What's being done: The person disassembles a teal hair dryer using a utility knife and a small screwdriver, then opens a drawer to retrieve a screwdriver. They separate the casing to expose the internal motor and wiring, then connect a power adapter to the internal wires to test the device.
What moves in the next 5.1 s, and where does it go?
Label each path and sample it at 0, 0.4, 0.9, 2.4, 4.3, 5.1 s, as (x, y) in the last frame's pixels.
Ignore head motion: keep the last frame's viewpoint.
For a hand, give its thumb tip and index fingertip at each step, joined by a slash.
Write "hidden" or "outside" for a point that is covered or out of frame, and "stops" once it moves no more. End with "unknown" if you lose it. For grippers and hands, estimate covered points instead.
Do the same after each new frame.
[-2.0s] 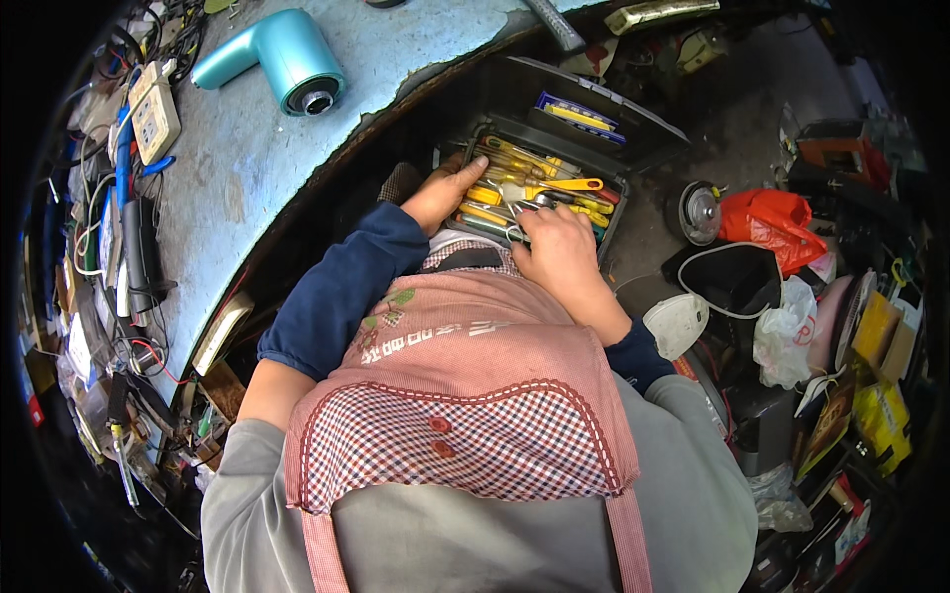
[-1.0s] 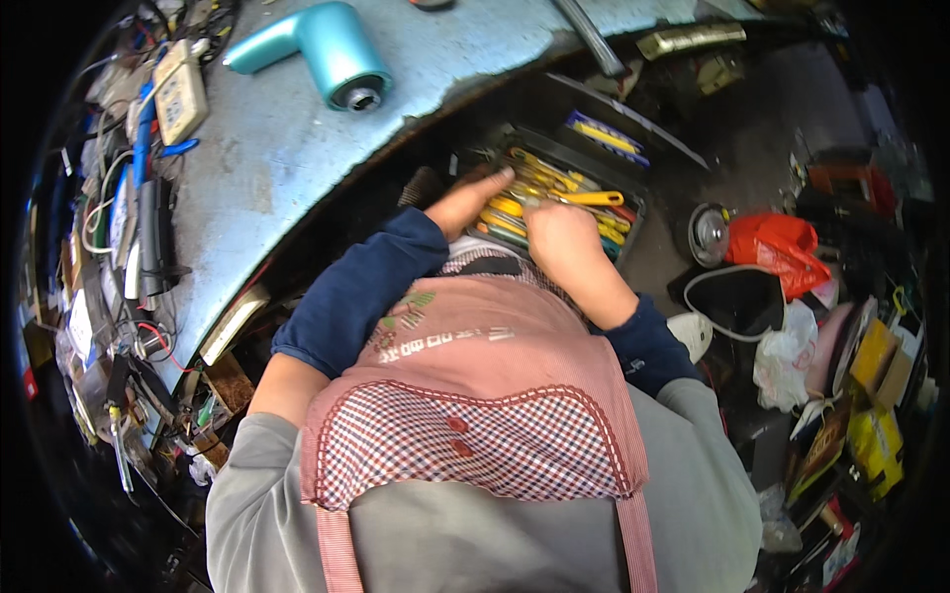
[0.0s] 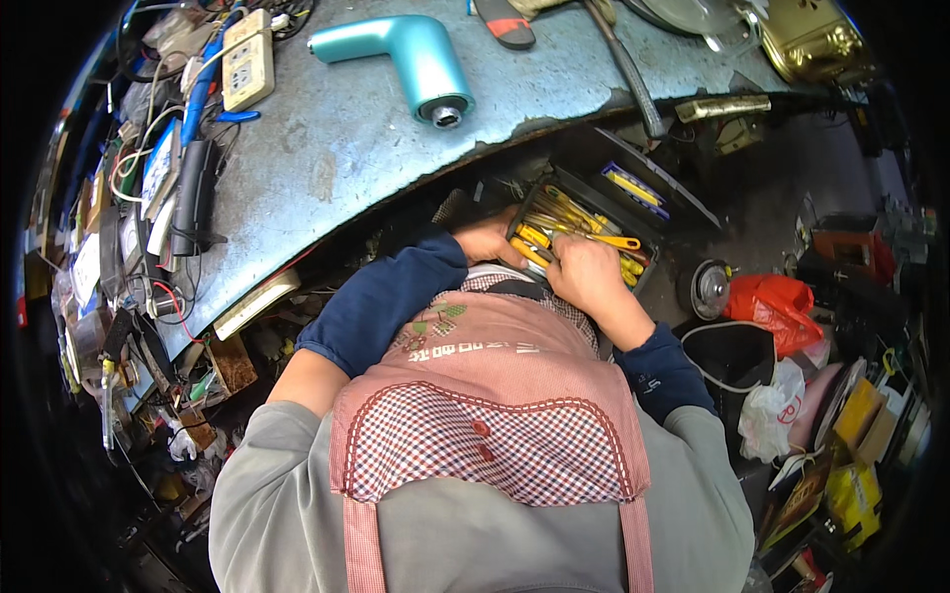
teal hair dryer body: (413, 50) (413, 50) (413, 50) (413, 50) (363, 54) (371, 60)
dark plastic toolbox with tools: (588, 225) (588, 229) (589, 223) (559, 173) hidden hidden
small thin metal screwdriver: hidden hidden hidden hidden (442, 116) (414, 103)
left hand: (528, 270)/(548, 218) (530, 269)/(543, 217) (539, 256)/(546, 220) (467, 183)/(478, 170) (372, 66)/(372, 81) (422, 127)/(343, 42)
right hand: (558, 261)/(563, 255) (563, 257)/(563, 255) (567, 247)/(567, 243) (579, 183)/(573, 187) (422, 127)/(430, 76) (451, 121)/(428, 98)

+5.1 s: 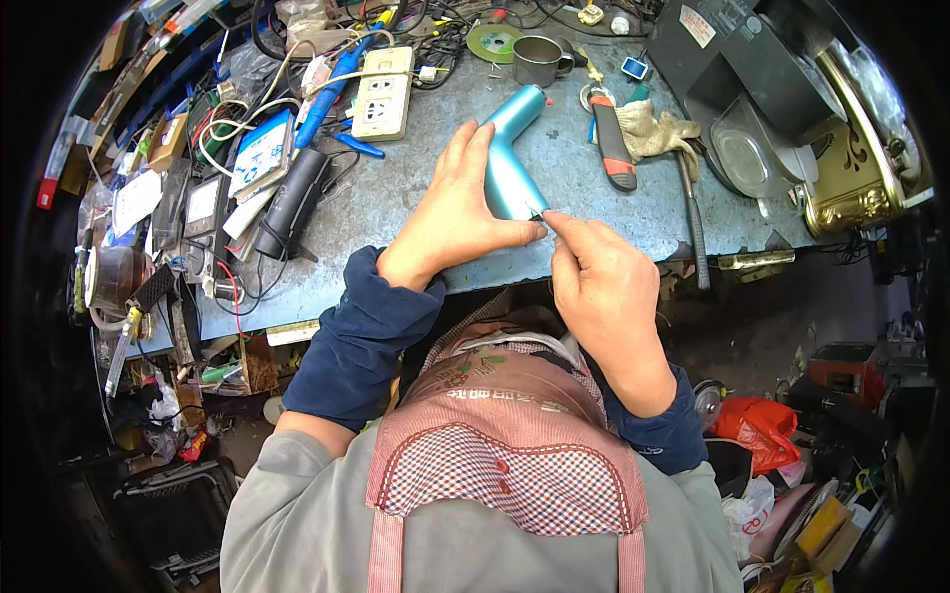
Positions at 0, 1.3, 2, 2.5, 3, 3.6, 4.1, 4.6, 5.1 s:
teal hair dryer body: (505, 154) (517, 155) (510, 146) (509, 157) (491, 140) (503, 124) (480, 136) (471, 141) (460, 136)
small thin metal screwdriver: (542, 218) (511, 175) (546, 199) (569, 216) (541, 212) (556, 187) (532, 215) (529, 205) (526, 196)
left hand: (529, 231)/(483, 124) (533, 231)/(491, 131) (531, 221)/(477, 124) (528, 241)/(480, 128) (520, 197)/(469, 129) (502, 195)/(494, 115) (482, 144)/(478, 112) (466, 138)/(473, 123) (462, 166)/(469, 112)
right hand: (566, 244)/(554, 218) (540, 221)/(524, 190) (519, 182)/(500, 161) (573, 226)/(565, 196) (519, 216)/(524, 195) (523, 200)/(535, 157) (509, 229)/(529, 170) (487, 245)/(513, 175) (514, 221)/(525, 180)

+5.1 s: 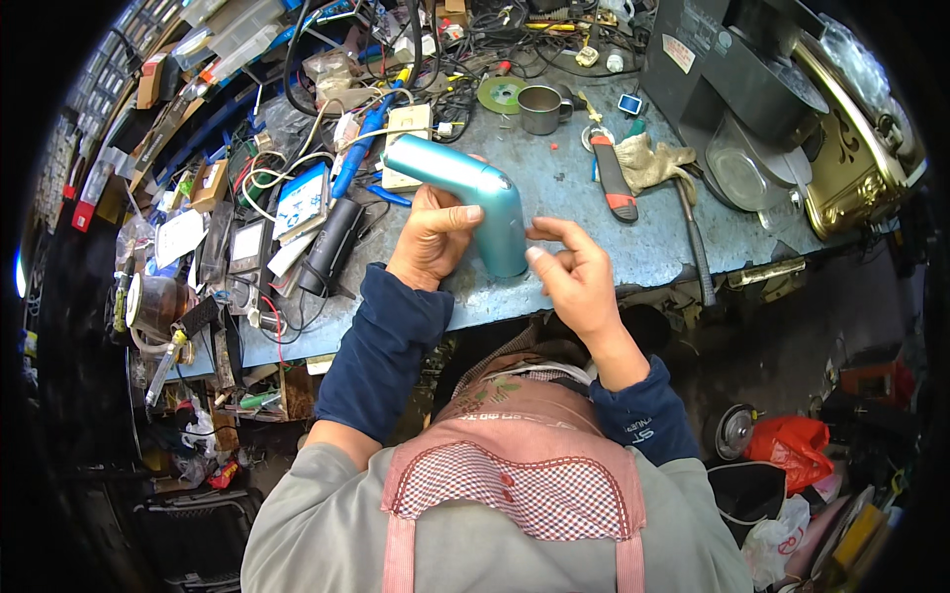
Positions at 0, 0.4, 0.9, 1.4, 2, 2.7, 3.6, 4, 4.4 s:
teal hair dryer body: (478, 185) (465, 209) (482, 235) (509, 262) (476, 217) (460, 148) (475, 181) (477, 188) (478, 191)
teal casing cover: hidden hidden hidden hidden hidden (511, 161) (555, 168) (552, 163) (554, 154)
small thin metal screwdriver: (537, 236) (547, 231) (542, 231) (558, 247) hidden hidden hidden hidden hidden
left hand: (477, 212)/(481, 164) (519, 244)/(493, 179) (534, 251)/(512, 197) (538, 262)/(529, 224) (522, 224)/(494, 175) (472, 132)/(459, 115) (460, 131)/(496, 148) (464, 133)/(497, 153) (464, 137)/(498, 154)
right hand: (528, 258)/(536, 221) (554, 248)/(548, 223) (569, 268)/(557, 236) (579, 278)/(574, 261) (599, 247)/(593, 226) (508, 171)/(512, 120) (574, 127)/(525, 130) (576, 124)/(527, 127) (610, 105)/(535, 122)

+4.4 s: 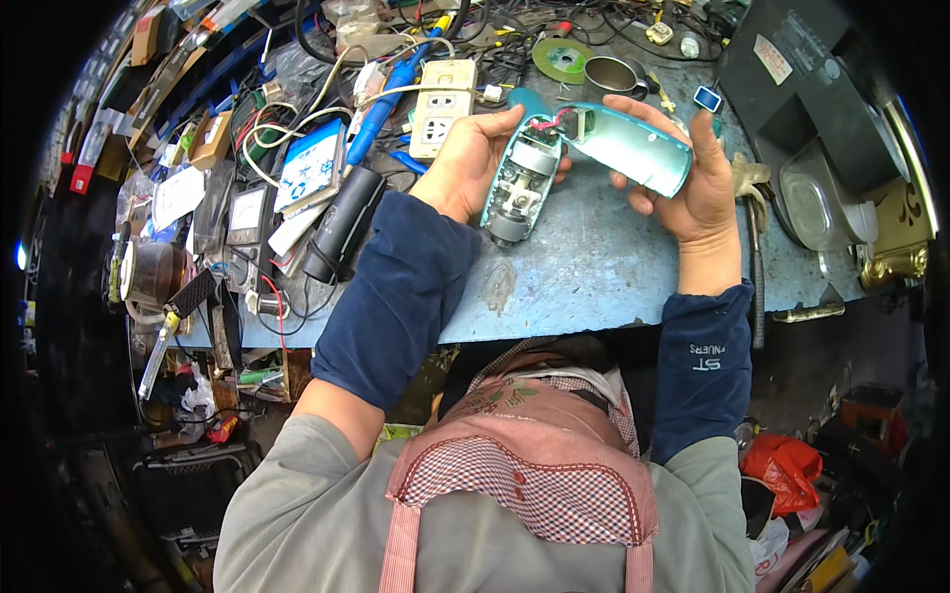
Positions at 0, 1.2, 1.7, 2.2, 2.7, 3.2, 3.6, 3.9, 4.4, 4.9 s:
teal casing cover: (629, 147) (609, 89) (613, 99) (608, 83) (611, 83) (608, 82) stops
left hand: (516, 104)/(553, 128) (507, 109)/(548, 133) (509, 108)/(550, 131) (510, 108)/(552, 134) (512, 109)/(551, 129) (530, 122)/(542, 121) (520, 131)/(530, 116) (504, 127)/(534, 124) (508, 129)/(538, 127) (514, 127)/(543, 127)
right hand: (711, 108)/(608, 101) (642, 98)/(620, 85) (596, 125)/(594, 97) (600, 112)/(598, 84) stops

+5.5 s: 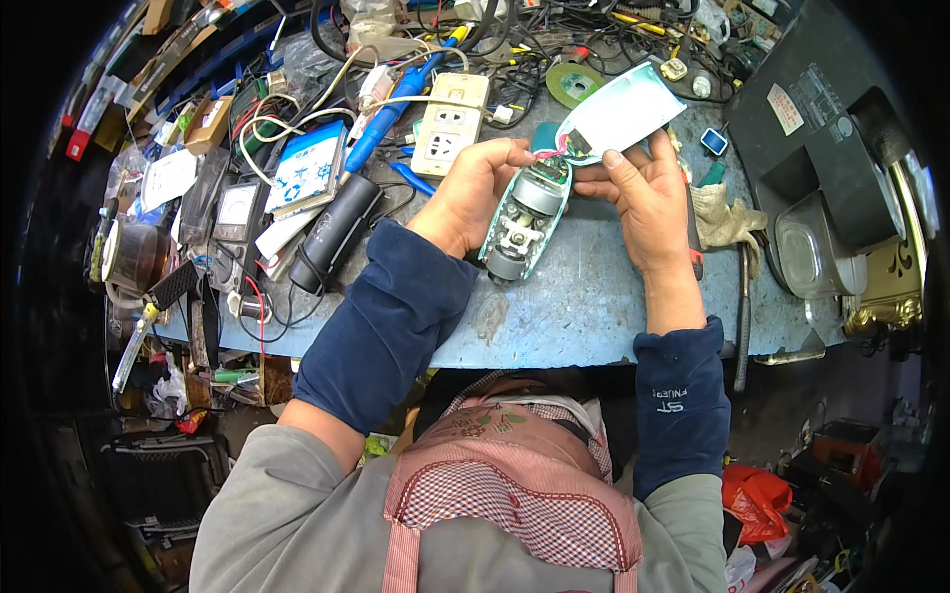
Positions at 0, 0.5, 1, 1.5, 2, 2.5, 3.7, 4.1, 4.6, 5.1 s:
teal hair dryer body: (531, 203) (531, 203) (531, 205) (532, 205) (533, 204) (533, 204) (537, 204) (541, 200) (553, 196) (559, 191)
left hand: (522, 155)/(549, 153) (520, 155)/(533, 135) (520, 154)/(540, 147) (524, 155)/(539, 145) (541, 158)/(551, 148) (543, 154)/(555, 150) (521, 158)/(540, 144) (523, 154)/(546, 137) (530, 170)/(531, 130) (539, 184)/(520, 126)
right hand: (606, 150)/(619, 115) (604, 156)/(624, 111) (601, 157)/(626, 109) (605, 157)/(618, 118) (610, 154)/(613, 124) (609, 153)/(612, 123) (615, 150)/(609, 130) (608, 157)/(605, 136) (607, 158)/(595, 144) (612, 161)/(599, 146)

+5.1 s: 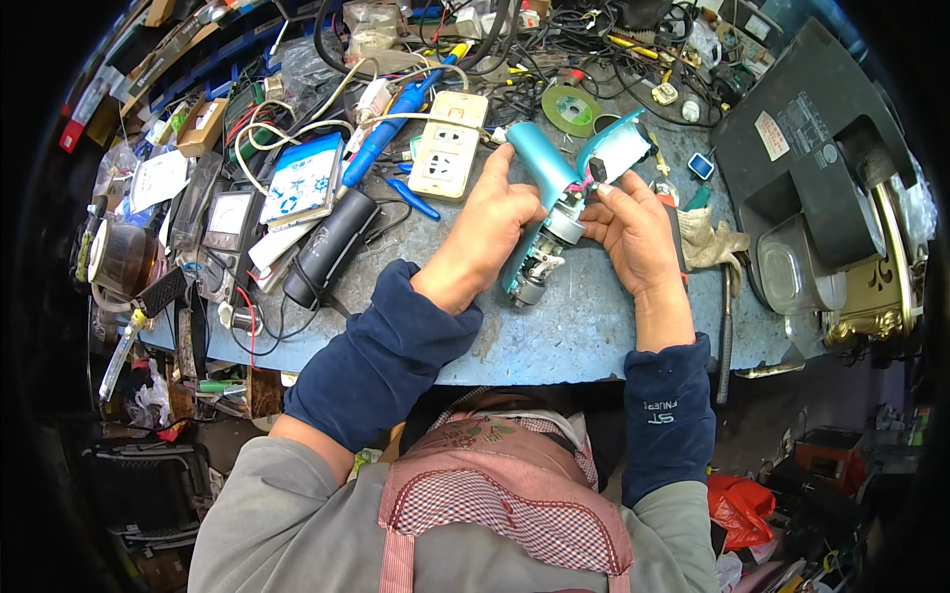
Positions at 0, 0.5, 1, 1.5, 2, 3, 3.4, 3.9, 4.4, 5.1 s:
teal hair dryer body: (552, 213) (560, 203) (544, 218) (534, 196) (549, 185) (545, 190) (555, 194) (553, 210) (549, 218) (546, 226)
teal casing cover: (615, 150) (618, 148) (645, 165) (539, 245) (546, 259) (552, 264) (581, 284) stops
left hand: (535, 207)/(516, 147) (560, 219)/(516, 144) (530, 175)/(527, 152) (534, 163)/(536, 159) (543, 186)/(529, 148) (539, 198)/(513, 144) (565, 213)/(519, 137) (548, 207)/(519, 143) (533, 197)/(522, 150) (535, 190)/(530, 157)
right hand: (604, 185)/(592, 170) (606, 186)/(595, 171) (602, 191)/(621, 159) (587, 224)/(586, 194) (569, 227)/(590, 189) (573, 215)/(583, 202) (579, 213)/(582, 208) (582, 207)/(583, 209) (579, 212)/(577, 203) (579, 201)/(576, 194)

